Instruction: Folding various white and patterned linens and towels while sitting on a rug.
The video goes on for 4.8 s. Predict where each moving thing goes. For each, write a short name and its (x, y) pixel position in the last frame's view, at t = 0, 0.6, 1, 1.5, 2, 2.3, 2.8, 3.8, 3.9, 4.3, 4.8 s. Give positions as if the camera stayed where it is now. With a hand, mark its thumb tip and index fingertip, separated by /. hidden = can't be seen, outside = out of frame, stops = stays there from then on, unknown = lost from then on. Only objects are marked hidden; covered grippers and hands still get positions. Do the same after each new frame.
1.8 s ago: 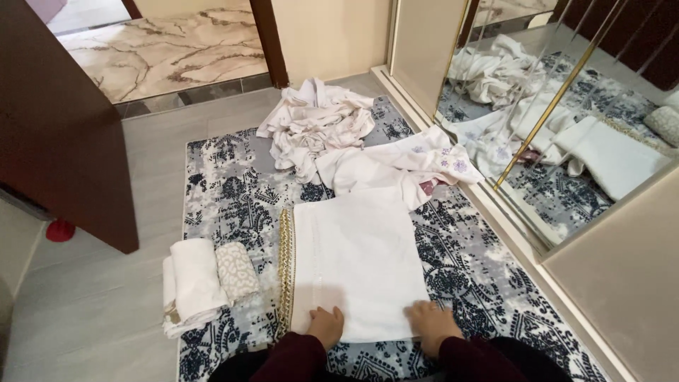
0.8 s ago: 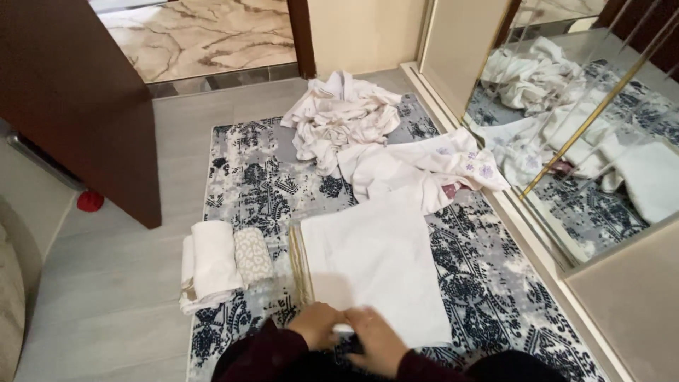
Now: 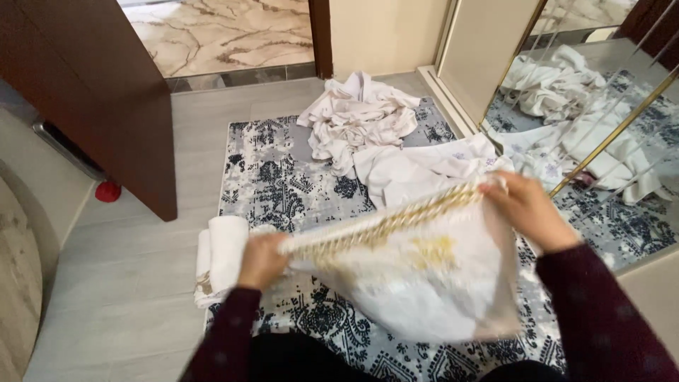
white towel with gold embroidery and trim: (414, 265) (392, 263) (385, 292) (380, 286) (385, 280) (383, 287) (384, 291) (358, 274) (360, 278) (356, 267) (355, 263)
left hand: (296, 250)/(295, 238) (290, 305)/(306, 299) (304, 300)/(310, 290) (307, 263)/(301, 254) (373, 299)/(376, 282) (343, 272)/(331, 251) (316, 291)/(301, 289) (325, 203)/(320, 197) (360, 245)/(348, 229) (409, 360)/(397, 311) (391, 321)/(394, 305)
right hand: (484, 189)/(479, 187) (507, 292)/(489, 293) (476, 295)/(471, 300) (458, 279)/(462, 284) (376, 291)/(374, 273) (426, 280)/(440, 258) (448, 302)/(471, 302) (427, 320)/(410, 335) (426, 320)/(416, 338) (410, 311)/(424, 311) (410, 302)/(408, 315)

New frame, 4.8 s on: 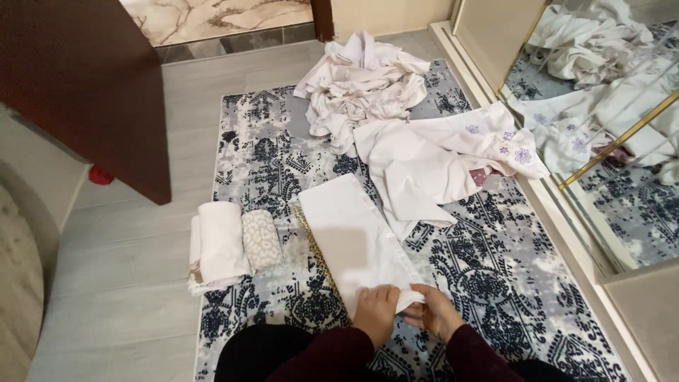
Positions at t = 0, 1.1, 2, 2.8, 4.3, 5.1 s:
white towel with gold embroidery and trim: (355, 246) (355, 264) (362, 278) (367, 294) (299, 230) (292, 226)
left hand: (391, 308)/(395, 292) (380, 325)/(386, 314) (357, 316)/(364, 299) (363, 322)/(369, 298) (312, 246)/(296, 226) (330, 248)/(313, 219)
right hand: (413, 286)/(411, 298) (394, 292)/(401, 298) (390, 319)/(384, 300) (389, 292)/(391, 288) (309, 243)/(306, 240) (421, 219)/(418, 200)

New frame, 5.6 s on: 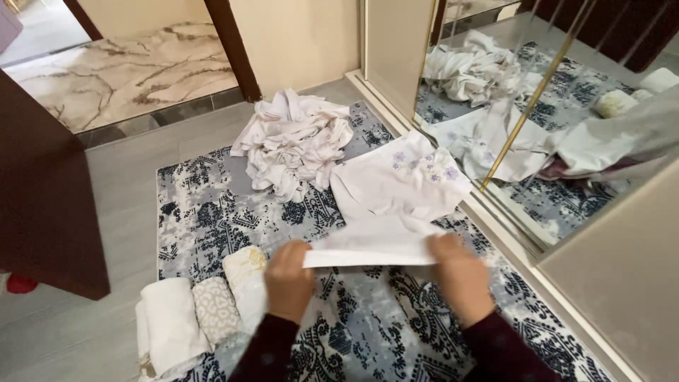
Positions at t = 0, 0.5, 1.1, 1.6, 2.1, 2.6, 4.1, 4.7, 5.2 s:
white towel with mauve lace trim: (377, 246) (358, 283) (389, 305) (389, 340) (386, 341) (432, 332) (369, 299) (390, 364) (380, 349)
left hand: (308, 250)/(307, 250) (99, 290)/(93, 289) (166, 249)/(174, 247) (370, 267)/(374, 266) (370, 289)/(363, 259) (349, 315)/(346, 305) (424, 339)/(424, 317) (330, 326)/(329, 307) (357, 314)/(352, 285)
right hand: (432, 258)/(429, 242) (648, 247)/(642, 243) (602, 194)/(594, 204) (379, 270)/(379, 260) (399, 279)/(384, 263) (481, 288)/(460, 287) (424, 338)/(426, 322) (471, 331)/(463, 314) (438, 345)/(438, 326)

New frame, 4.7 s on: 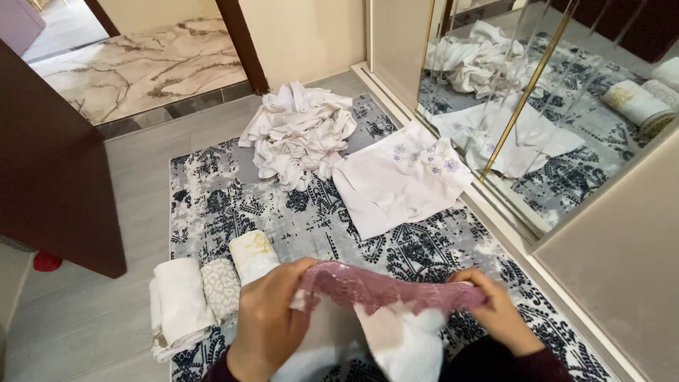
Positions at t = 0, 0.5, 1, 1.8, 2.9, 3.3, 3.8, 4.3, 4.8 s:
white towel with mauve lace trim: (377, 324) (367, 309) (269, 333) (366, 289) (373, 257) (366, 218) (380, 298) stops
left hand: (319, 279)/(318, 261) (341, 265)/(338, 239) (377, 270)/(371, 268) (291, 245)/(275, 225) (238, 253)/(238, 231) (240, 194)/(242, 184) (281, 359)/(291, 354) (351, 289)/(347, 264) (344, 283)/(329, 259)
right hand: (459, 304)/(451, 288) (427, 316)/(428, 299) (354, 319)/(364, 294) (447, 239)/(457, 225) (510, 224)/(517, 190) (508, 157)/(507, 147) (502, 345)/(493, 334) (419, 263)/(423, 255) (442, 248)/(448, 254)

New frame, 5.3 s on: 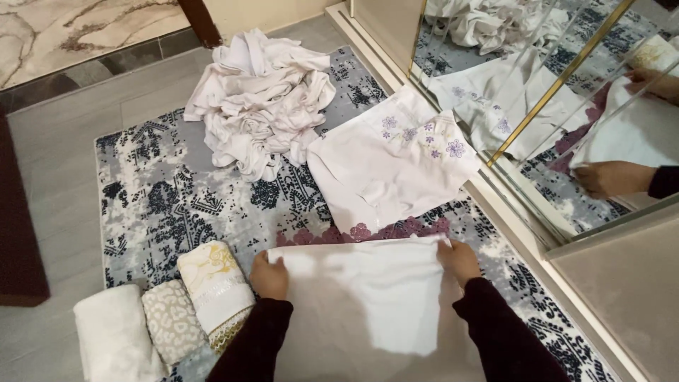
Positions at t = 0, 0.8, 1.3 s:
left hand: (281, 259)/(268, 254) (292, 260)/(282, 268) (263, 246)/(264, 243)
right hand: (438, 246)/(439, 254) (441, 242)/(447, 244) (478, 226)/(476, 232)

